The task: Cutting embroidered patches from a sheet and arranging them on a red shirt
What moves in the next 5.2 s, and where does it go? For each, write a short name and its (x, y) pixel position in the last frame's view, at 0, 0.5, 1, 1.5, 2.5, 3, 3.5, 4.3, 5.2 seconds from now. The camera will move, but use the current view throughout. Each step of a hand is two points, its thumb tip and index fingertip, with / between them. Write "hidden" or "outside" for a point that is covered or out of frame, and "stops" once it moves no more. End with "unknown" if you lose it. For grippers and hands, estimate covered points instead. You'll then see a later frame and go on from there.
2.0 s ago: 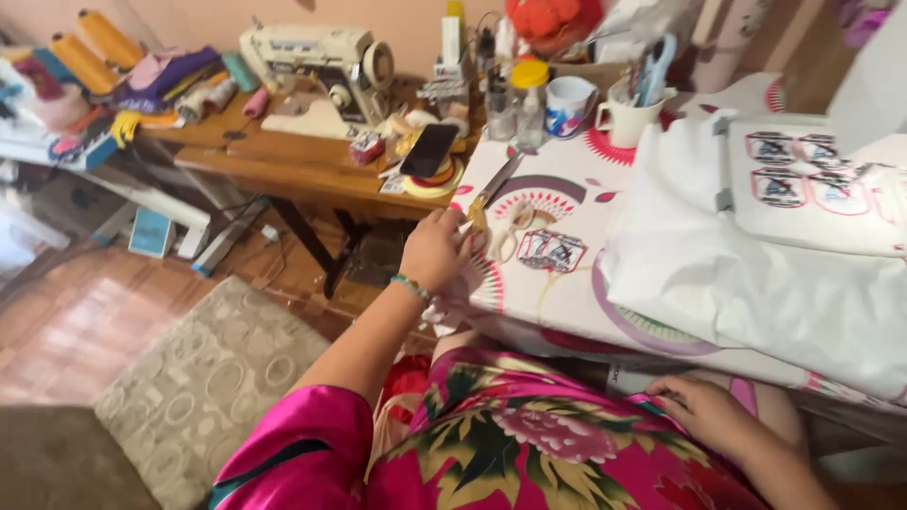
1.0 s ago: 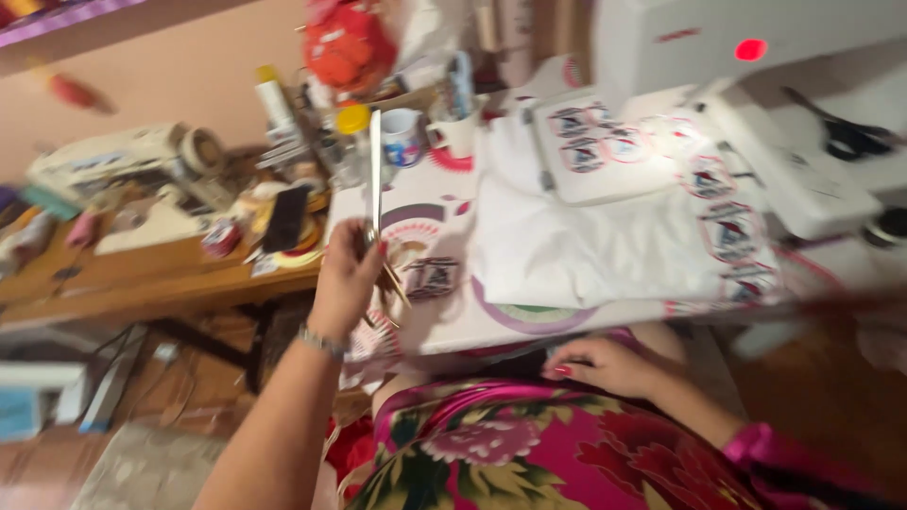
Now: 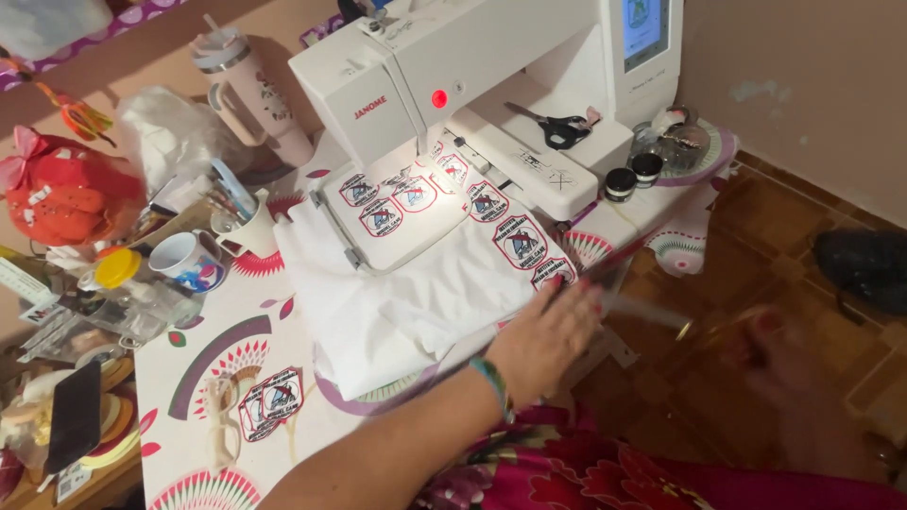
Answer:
gold-handled scissors: (683, 329) (632, 268) (570, 260) (562, 241) (573, 237) (573, 237) hidden hidden hidden
white-framed eyeglasses: (221, 421) (221, 421) (221, 421) (221, 421) (221, 421) (221, 421) (210, 414) outside outside
small purple lighter: hidden hidden hidden hidden hidden hidden hidden (316, 500) outside
left hand: (560, 373)/(603, 311) (558, 298)/(566, 286) (559, 273)/(573, 241) (531, 304)/(544, 282) (555, 297)/(572, 266) (563, 366)/(574, 340) (205, 429)/(175, 432) outside outside
right hand: (752, 316)/(747, 325) (678, 239)/(673, 245) (583, 245)/(581, 223) (576, 226)/(577, 222) (598, 210)/(596, 197) (605, 241)/(595, 230) (534, 319)/(529, 322) outside outside

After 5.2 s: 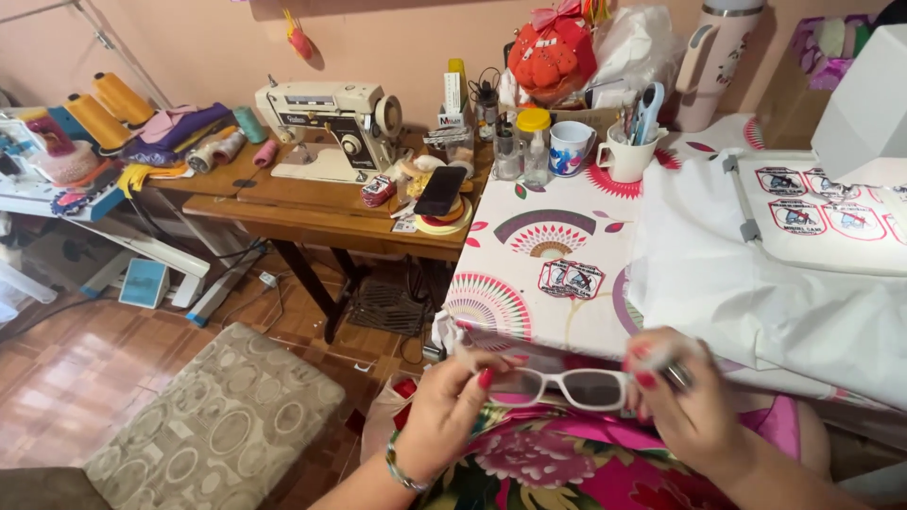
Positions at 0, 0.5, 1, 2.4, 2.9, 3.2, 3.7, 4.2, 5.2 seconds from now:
small purple lighter: (676, 375) (705, 344) (728, 319) (619, 281) (607, 273) (604, 273) (594, 275) (596, 269) (605, 258)
embroidered shield patch: (577, 280) (577, 280) (577, 280) (594, 230) (593, 234) (592, 235) (582, 235) stops
left hand: (492, 376)/(511, 375) (596, 428)/(634, 416) (594, 276)/(583, 266) (590, 230)/(599, 219) (588, 226)/(585, 221) (590, 224)/(585, 232) (581, 224)/(578, 231) stops

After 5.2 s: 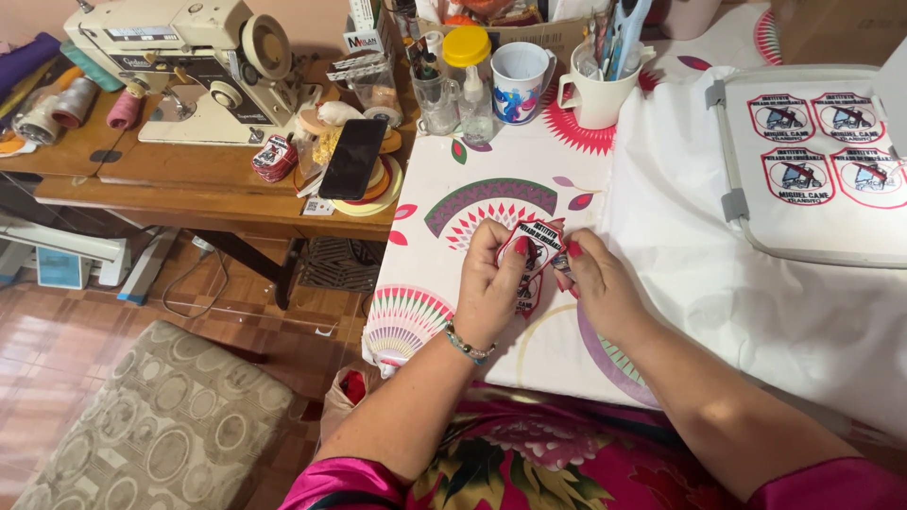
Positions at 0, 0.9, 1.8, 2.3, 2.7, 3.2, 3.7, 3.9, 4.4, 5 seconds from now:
small purple lighter: (563, 269) (603, 248) (557, 289) (554, 290) (553, 288) (559, 283) (562, 277) (563, 275) (562, 273) (565, 282)
embroidered shield patch: (531, 249) (552, 242) (522, 248) (525, 253) (524, 251) (527, 257) (529, 258) (529, 258) (526, 255) (524, 249)
left hand: (526, 242)/(521, 253) (554, 253)/(554, 217) (514, 235)/(537, 203) (514, 239)/(537, 214) (518, 239)/(538, 213) (523, 241)/(548, 213) (526, 246)/(550, 222) (527, 247)/(551, 224) (519, 244)/(543, 222) (530, 238)/(556, 219)
right hand: (568, 247)/(555, 260) (566, 243)/(575, 254) (550, 251)/(546, 273) (551, 263)/(543, 272) (551, 262)/(538, 270) (558, 259)/(543, 263) (564, 252)/(551, 259) (566, 253)/(555, 261) (570, 245)/(555, 264) (566, 238)/(546, 269)

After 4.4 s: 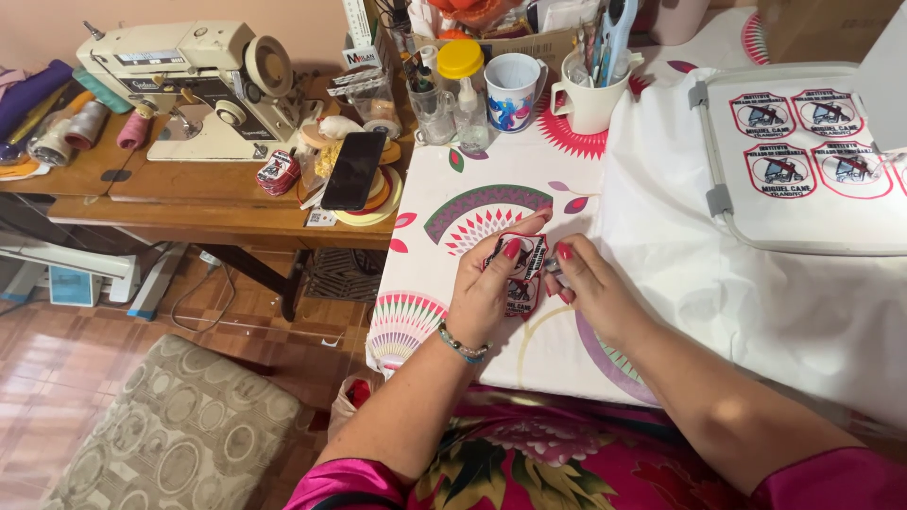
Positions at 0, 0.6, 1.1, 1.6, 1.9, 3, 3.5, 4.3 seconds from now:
small purple lighter: (558, 273) (562, 283) (542, 296) (550, 287) (555, 283) (561, 260) (550, 276) (535, 289)
right hand: (565, 246)/(552, 266) (560, 239)/(543, 270) (541, 265)/(527, 274) (547, 257)/(533, 265) (553, 254)/(539, 262) (568, 244)/(555, 256) (529, 274)/(533, 284) (536, 263)/(532, 280)

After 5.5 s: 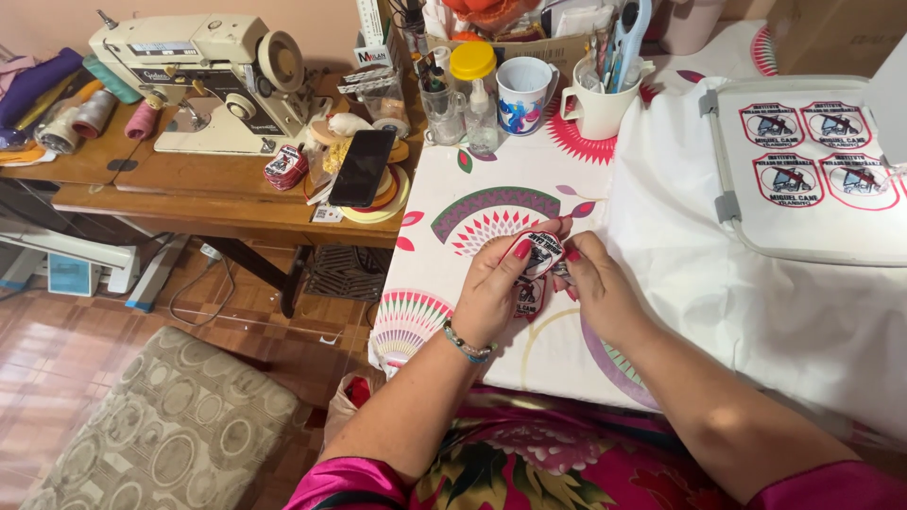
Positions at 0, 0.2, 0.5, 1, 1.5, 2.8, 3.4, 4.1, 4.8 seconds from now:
small purple lighter: (563, 269) (565, 266) (569, 264) (608, 249) (566, 285) (568, 279) (590, 249) (549, 287) (554, 281)
embroidered shield patch: (537, 255) (539, 255) (539, 253) (552, 242) (528, 235) (539, 245) (549, 245) (528, 240) (530, 242)
left hand: (529, 241)/(561, 221) (530, 242)/(561, 222) (534, 245)/(564, 224) (544, 256)/(556, 245) (517, 227)/(535, 217) (533, 241)/(551, 220) (543, 251)/(555, 228) (522, 234)/(544, 237) (530, 238)/(549, 253)
right hand: (572, 250)/(560, 262) (576, 249)/(564, 261) (582, 243)/(569, 256) (575, 239)/(579, 246) (565, 239)/(552, 268) (573, 247)/(559, 254) (563, 247)/(569, 241) (548, 252)/(538, 258) (554, 253)/(541, 254)

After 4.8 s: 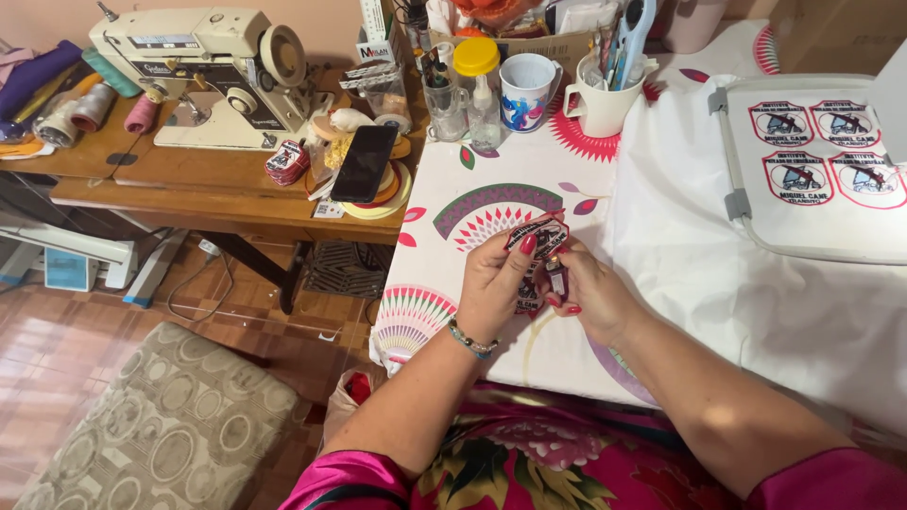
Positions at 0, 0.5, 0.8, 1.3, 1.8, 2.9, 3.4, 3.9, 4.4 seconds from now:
small purple lighter: (557, 279) (565, 272) (568, 270) (573, 255) (574, 286) (577, 201) (569, 238) (603, 206) (559, 246)
embroidered shield patch: (539, 238) (539, 238) (541, 240) (533, 235) (502, 222) hidden hidden (461, 248) (461, 248)
embroidered shield patch: (527, 293) (527, 293) (527, 293) (527, 293) (527, 293) (569, 188) (561, 186) (576, 174) (559, 184)
left hand: (536, 234)/(555, 250) (543, 238)/(562, 241) (546, 238)/(564, 243) (520, 232)/(537, 239) (499, 220)/(489, 191) (536, 181)/(534, 163) (552, 181)/(552, 152) (567, 193)/(576, 172) (511, 187)/(573, 172)
right hand: (558, 251)/(544, 251) (568, 245)/(553, 245) (572, 244)/(558, 244) (587, 227)/(570, 232) (560, 290)/(557, 273) (547, 198)/(558, 193) (576, 191)/(552, 225) (573, 198)/(585, 205) (557, 212)/(546, 229)

